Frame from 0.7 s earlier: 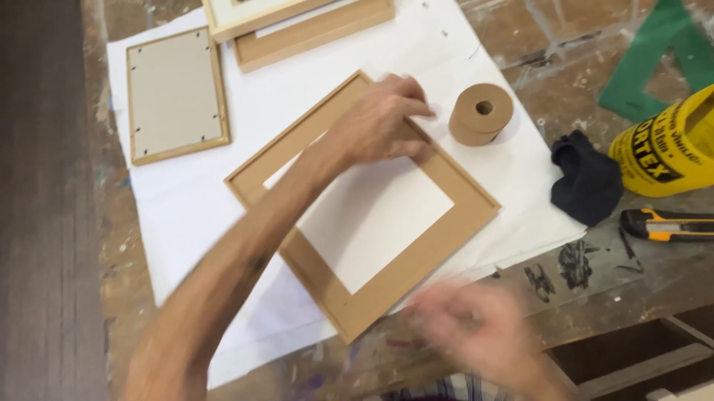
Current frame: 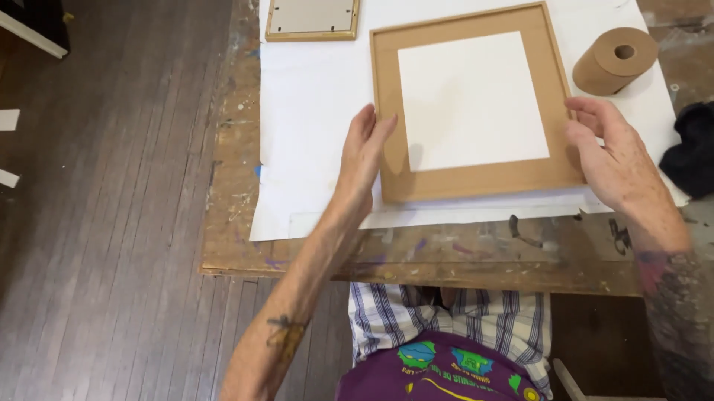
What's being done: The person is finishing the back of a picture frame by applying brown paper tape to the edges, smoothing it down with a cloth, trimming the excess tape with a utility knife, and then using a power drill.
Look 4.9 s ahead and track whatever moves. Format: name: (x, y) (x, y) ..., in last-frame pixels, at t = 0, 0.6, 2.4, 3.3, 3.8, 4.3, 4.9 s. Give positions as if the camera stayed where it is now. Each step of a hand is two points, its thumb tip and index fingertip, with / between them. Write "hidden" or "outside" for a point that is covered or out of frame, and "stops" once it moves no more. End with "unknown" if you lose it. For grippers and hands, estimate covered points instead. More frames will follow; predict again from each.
orange and black power drill: hidden hidden outside (493, 327) (436, 226) (419, 218) (410, 206)
left hand: (390, 118)/(369, 107) (367, 224)/(366, 192) (393, 170)/(381, 166) (368, 155)/(371, 164) (366, 167)/(365, 156) (373, 170)/(365, 157) (365, 162)/(363, 156)
right hand: (572, 126)/(567, 101) (590, 299)/(608, 217) outside (511, 305)/(509, 312) (411, 246)/(418, 233) (396, 238)/(406, 227) (387, 228)/(396, 210)

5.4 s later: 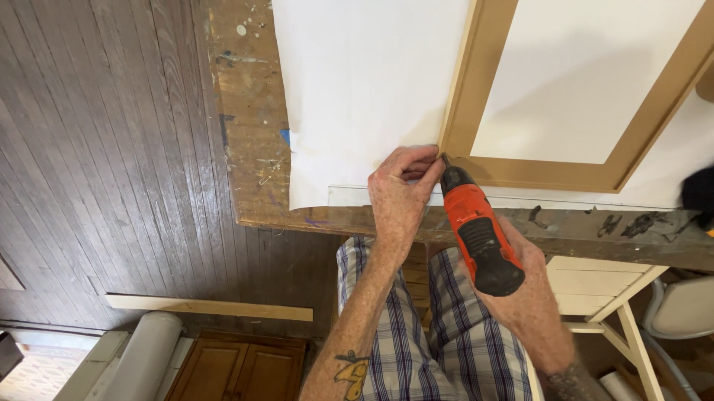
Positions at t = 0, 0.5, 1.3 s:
orange and black power drill: (477, 231) (483, 232) (491, 253)
right hand: (464, 261)/(472, 216) (504, 255)/(486, 208) (493, 274)/(485, 239)

